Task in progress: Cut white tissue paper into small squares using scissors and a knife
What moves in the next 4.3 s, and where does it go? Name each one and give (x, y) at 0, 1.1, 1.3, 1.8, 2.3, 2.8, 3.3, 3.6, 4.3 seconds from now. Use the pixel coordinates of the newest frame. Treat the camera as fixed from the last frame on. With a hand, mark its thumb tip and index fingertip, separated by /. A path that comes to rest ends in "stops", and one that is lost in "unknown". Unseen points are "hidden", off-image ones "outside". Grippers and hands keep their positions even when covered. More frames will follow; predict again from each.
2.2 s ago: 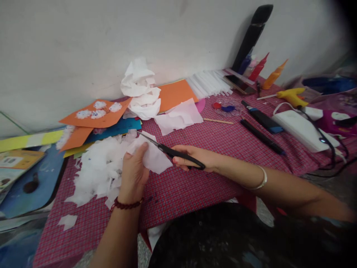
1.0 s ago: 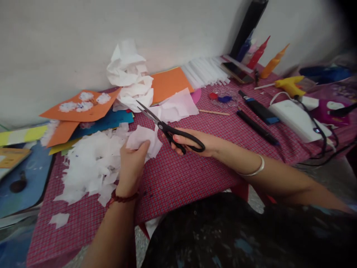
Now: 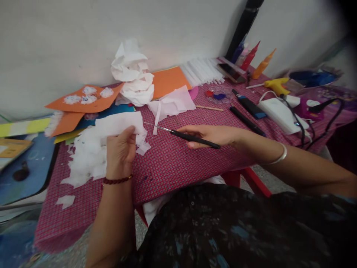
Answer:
black-handled scissors: (181, 135) (186, 138) (188, 139) (192, 134) stops
folded white tissue paper piece: (119, 125) (136, 127) (141, 128) (144, 125) (146, 127) (153, 129) (157, 126) stops
left hand: (134, 126)/(121, 118) (153, 130)/(139, 115) (154, 131)/(142, 119) (160, 132)/(144, 113) (160, 131)/(149, 118) (146, 130)/(137, 122) (146, 129)/(142, 127) (132, 121)/(139, 123) (149, 136)/(145, 125)
right hand: (186, 148)/(173, 138) (196, 146)/(185, 134) (198, 145)/(186, 134) (190, 134)/(185, 126) (161, 129)/(166, 130) (167, 124)/(171, 125) (170, 115)/(173, 116) (170, 115)/(174, 116) (172, 113)/(176, 114)

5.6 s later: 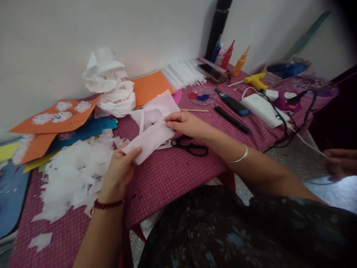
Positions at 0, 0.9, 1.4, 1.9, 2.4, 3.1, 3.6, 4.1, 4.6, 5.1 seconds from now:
black-handled scissors: (180, 143) (180, 143) (180, 143) (180, 143) (180, 143) (180, 143) (180, 143) (180, 143) (179, 142) (170, 114)
folded white tissue paper piece: (150, 140) (130, 145) (137, 143) (136, 145) (142, 155) (144, 145) (141, 145) (155, 193) (135, 162) (134, 131)
left hand: (144, 148)/(140, 142) (124, 145)/(117, 143) (127, 144)/(123, 144) (127, 143)/(119, 147) (135, 148)/(128, 149) (117, 139)/(132, 137) (136, 139)/(132, 141) (147, 180)/(148, 183) (135, 148)/(135, 144) (130, 131)/(124, 118)
right hand: (166, 124)/(165, 124) (150, 130)/(155, 128) (148, 139)/(152, 133) (149, 137)/(156, 135) (148, 154)/(146, 146) (148, 148)/(153, 146) (153, 152)/(152, 147) (193, 167)/(186, 164) (191, 147)/(182, 137) (177, 134)/(163, 116)

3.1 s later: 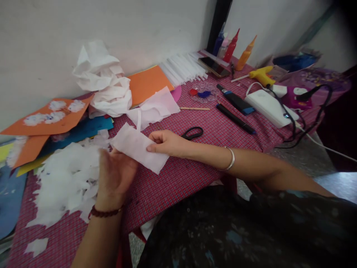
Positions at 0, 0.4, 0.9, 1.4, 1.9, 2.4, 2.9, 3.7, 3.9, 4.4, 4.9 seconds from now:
black-handled scissors: (187, 135) (187, 135) (187, 135) (177, 143) (167, 115) (166, 127) (167, 124) (160, 142) (155, 144) (153, 144) (158, 151)
folded white tissue paper piece: (139, 147) (136, 147) (150, 202) (130, 167) (129, 132) (126, 133) (123, 134) (107, 131) (113, 135) (118, 136) (117, 138)
left hand: (106, 144)/(125, 140) (130, 141)/(126, 143) (141, 188)/(142, 192) (129, 152)/(129, 147) (124, 132)/(117, 118) unknown
right hand: (144, 151)/(149, 149) (149, 154)/(148, 149) (191, 172)/(185, 168) (190, 148)/(181, 137) (175, 135)/(160, 116) (171, 143)/(159, 130) (172, 140)/(161, 126) (168, 158)/(160, 149) (160, 158)/(154, 149) (158, 158)/(154, 150) (162, 169)/(158, 155)

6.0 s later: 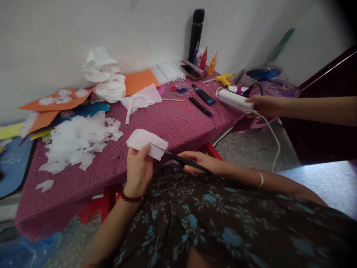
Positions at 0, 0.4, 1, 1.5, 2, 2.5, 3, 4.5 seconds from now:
black-handled scissors: (180, 159) (179, 158) (167, 151) (164, 149) (168, 153) (168, 144) (170, 144) (159, 148)
folded white tissue paper piece: (147, 143) (147, 142) (145, 141) (143, 141) (150, 144) (151, 135) (139, 127) (132, 137)
left hand: (152, 144)/(140, 132) (152, 143)/(141, 132) (151, 143)/(143, 135) (129, 133)/(139, 133) (140, 139)/(138, 139) (150, 132)/(148, 124) (139, 125)/(132, 115) (131, 137)/(116, 128)
right hand: (182, 170)/(174, 161) (180, 168)/(173, 161) (168, 161)/(166, 156) (165, 159)/(162, 154) (169, 162)/(164, 156) (171, 154)/(165, 147) (172, 153)/(166, 148) (163, 155)/(158, 154)

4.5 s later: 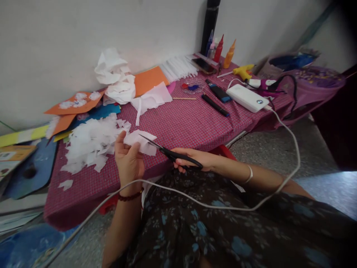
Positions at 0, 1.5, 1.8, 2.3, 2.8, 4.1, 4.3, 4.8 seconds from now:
black-handled scissors: (170, 154) (169, 156) (168, 157) (170, 155) (154, 147) (187, 116) (185, 117) (184, 115)
folded white tissue paper piece: (142, 142) (144, 138) (145, 142) (151, 145) (141, 143) (130, 130) (127, 119) (130, 124)
left hand: (141, 142)/(126, 133) (133, 134)/(136, 134) (141, 137)/(136, 136) (148, 143)/(145, 143) (138, 136)/(134, 133) (135, 119)/(131, 111) (136, 121)/(130, 109) (140, 127)/(131, 109)
right hand: (174, 163)/(168, 159) (172, 167)/(166, 158) (174, 167)/(168, 160) (173, 164)/(170, 162) (156, 153)/(159, 154) (194, 122)/(190, 114) (188, 119)/(183, 113) (130, 116)/(135, 118)

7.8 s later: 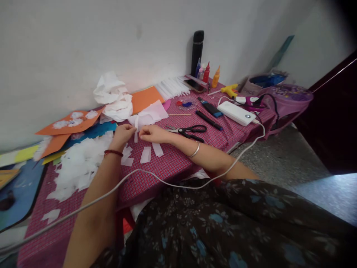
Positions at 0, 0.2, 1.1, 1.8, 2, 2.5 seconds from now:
thin white tissue strip: (136, 130) (138, 133) (136, 140) (135, 129) (136, 128) (139, 130)
left hand: (138, 129)/(134, 131) (139, 130)/(136, 134) (142, 138)/(139, 135) (136, 134)/(131, 137) (137, 135)/(132, 137) (140, 136)/(136, 138)
right hand: (142, 138)/(142, 139) (139, 127)/(141, 132) (136, 132)/(134, 134) (141, 131)/(134, 124) (139, 124)/(139, 125) (140, 125)/(143, 128)

